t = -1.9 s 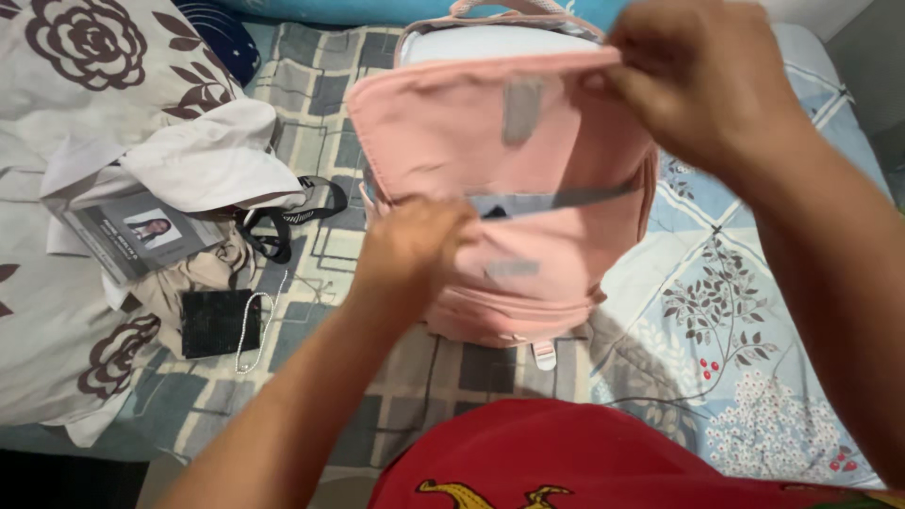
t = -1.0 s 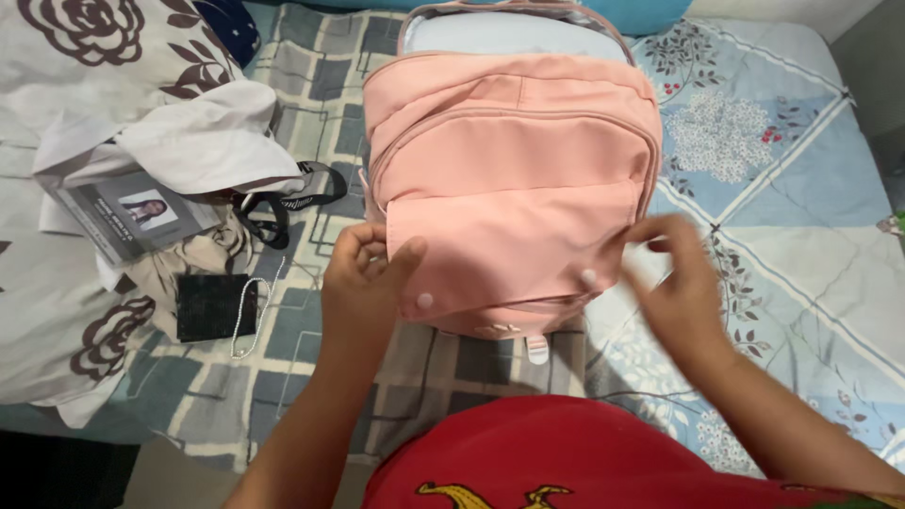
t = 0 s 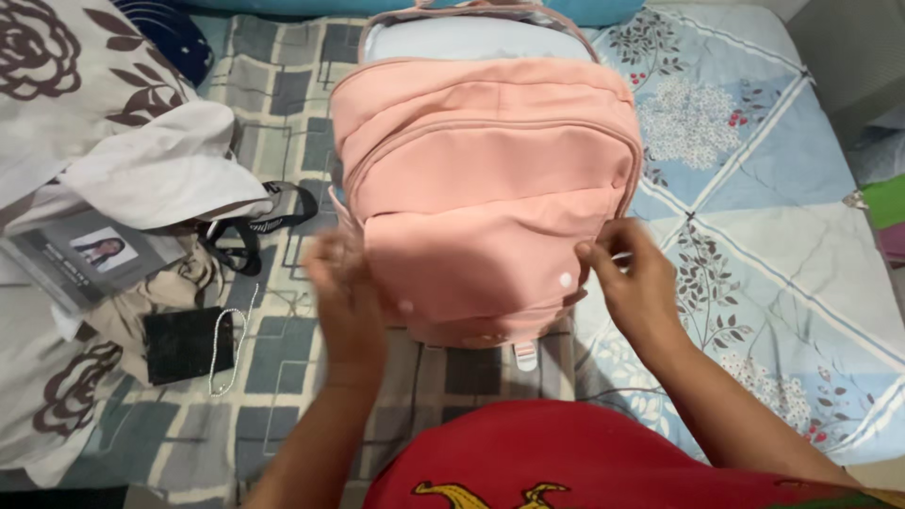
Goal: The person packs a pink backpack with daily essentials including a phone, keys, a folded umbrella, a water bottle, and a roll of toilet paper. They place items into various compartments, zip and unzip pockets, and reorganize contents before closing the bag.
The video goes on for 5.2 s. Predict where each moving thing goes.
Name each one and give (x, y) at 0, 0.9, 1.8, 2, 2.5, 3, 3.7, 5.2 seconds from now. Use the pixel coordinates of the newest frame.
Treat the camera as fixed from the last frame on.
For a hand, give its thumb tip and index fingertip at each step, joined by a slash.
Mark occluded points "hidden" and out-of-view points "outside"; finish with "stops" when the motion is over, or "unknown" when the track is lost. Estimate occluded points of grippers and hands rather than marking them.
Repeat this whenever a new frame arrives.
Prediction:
pink backpack: (484, 181) (490, 187) (609, 198) (612, 217) (601, 183) (547, 202) (534, 206) (531, 199)
left hand: (353, 247)/(338, 233) (347, 278)/(340, 252) (505, 27)/(495, 28) (557, 11)/(560, 4) (566, 162)/(564, 112) (552, 154)/(544, 143) (569, 331)/(565, 286) (583, 280)/(552, 280)
right hand: (578, 244)/(602, 240) (677, 252)/(692, 218) (731, 227)/(726, 195) (690, 300)/(685, 276) (816, 111)/(806, 75) (621, 86)/(605, 118) (600, 349)/(587, 338) (640, 186)/(636, 175)

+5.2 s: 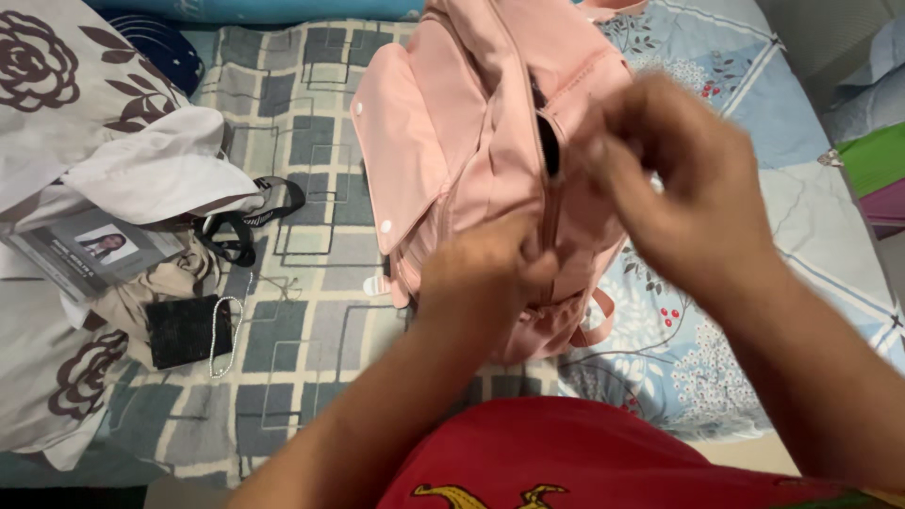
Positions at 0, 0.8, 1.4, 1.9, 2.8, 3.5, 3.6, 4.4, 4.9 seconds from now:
pink backpack: (495, 177) (522, 163) (527, 177) (521, 170) (632, 166) (619, 153) (612, 144) (631, 156) (620, 154)
left hand: (552, 257)/(522, 258) (593, 164)/(549, 183) (399, 49)/(383, 23) (403, 57)/(419, 84) (543, 244)/(528, 249) (457, 121)/(460, 104) (493, 66)/(492, 55) (680, 60)/(671, 39) (450, 112)/(456, 121)
right hand: (593, 153)/(587, 141) (566, 53)/(562, 41) (776, 104)/(762, 96) (583, 276)/(662, 195) (733, 87)/(757, 54) (713, 54)/(710, 60) outside/(755, 14) (736, 80)/(740, 56) (771, 66)/(780, 55)

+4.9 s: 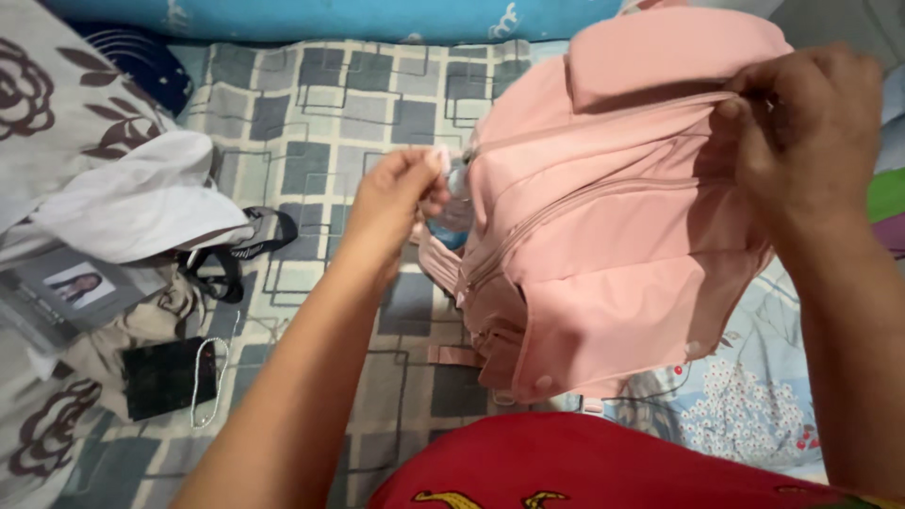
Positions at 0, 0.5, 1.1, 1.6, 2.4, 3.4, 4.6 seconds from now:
pink backpack: (608, 205) (601, 208) (610, 205) (625, 214) (629, 215) (625, 216) (561, 229)
left hand: (442, 157)/(447, 163) (456, 154)/(458, 157) (471, 151)/(478, 154) (470, 206)/(479, 190) (461, 188)/(455, 202) (544, 240)/(516, 184) (469, 98)/(459, 84)
right hand: (749, 120)/(757, 112) (551, 164)/(534, 120) (547, 175)/(548, 142) (575, 180)/(576, 145) (579, 172)/(582, 146) (740, 164)/(734, 167) (677, 130)/(672, 142)

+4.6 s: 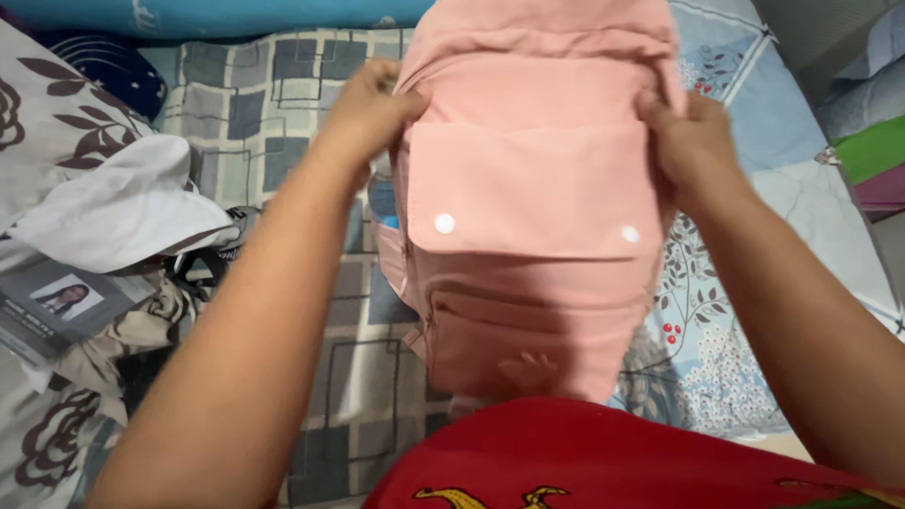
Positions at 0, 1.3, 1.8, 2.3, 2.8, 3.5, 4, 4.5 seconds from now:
pink backpack: (530, 205) (512, 167) (517, 172) (517, 189) (508, 202) (517, 210) (518, 199) (502, 195)
left hand: (424, 74)/(415, 60) (434, 217)/(421, 206) (433, 234)/(422, 229) (433, 304)/(438, 321) (428, 318)/(463, 322) (422, 309)/(447, 316) (344, 175)/(367, 185) (375, 250)/(361, 230)
right hand: (644, 94)/(641, 108) (592, 208)/(620, 169) (705, 164)/(678, 180) (606, 83)/(598, 114) (604, 140)/(600, 145) (642, 166)/(626, 173) (668, 207)/(637, 232) (663, 45)/(631, 59)

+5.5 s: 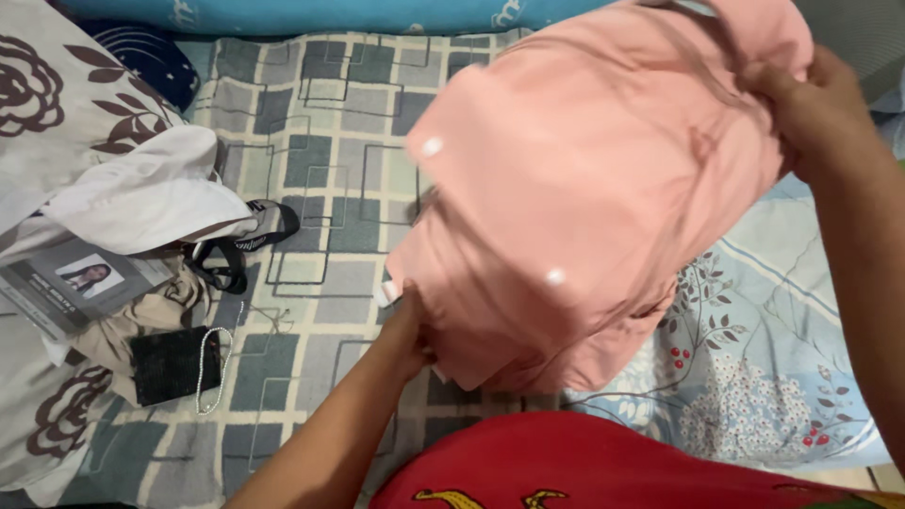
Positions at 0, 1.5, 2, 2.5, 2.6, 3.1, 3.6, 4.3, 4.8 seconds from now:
pink backpack: (587, 205) (514, 248) (525, 274) (530, 267) (529, 266) (533, 265) (527, 261) (540, 227) (537, 205)
left hand: (408, 281)/(434, 302) (439, 191)/(397, 151) (504, 249)/(475, 191) (347, 239)/(362, 261) (374, 244)/(415, 265) (384, 237)/(431, 263) (394, 210)/(435, 223) (375, 188)/(410, 200) (374, 276)/(403, 280)
right hand: (750, 72)/(756, 56) (619, 167)/(629, 131) (557, 249)/(555, 215) (663, 224)/(681, 203) (644, 241)/(660, 217) (688, 261)/(673, 281) (658, 227)/(634, 245) (691, 99)/(654, 89) (668, 67)/(647, 53)

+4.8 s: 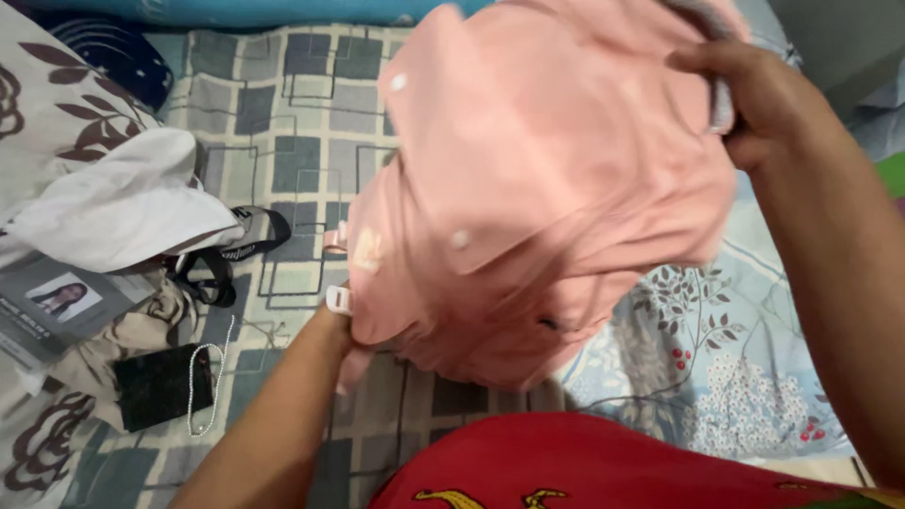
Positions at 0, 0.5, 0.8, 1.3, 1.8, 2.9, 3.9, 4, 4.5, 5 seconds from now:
pink backpack: (537, 198) (468, 182) (474, 182) (500, 170) (487, 178) (512, 183) (525, 171) (529, 169) (527, 164) (524, 162)
left hand: (372, 272)/(401, 275) (334, 180)/(368, 201) (366, 185)/(388, 207) (396, 207)/(412, 225) (373, 172)/(368, 162) (418, 138)/(411, 132) (380, 166)/(366, 146) (429, 171)/(385, 136) (432, 137)/(400, 132) (455, 146)/(399, 119)
right hand: (672, 57)/(649, 43) (676, 149)/(641, 160) (537, 317)/(557, 263) (593, 218)/(582, 215) (581, 276)/(603, 252) (593, 283)/(574, 308) (639, 176)/(682, 134) (614, 162)/(665, 134) (645, 113)/(637, 122) (618, 157)/(628, 134)

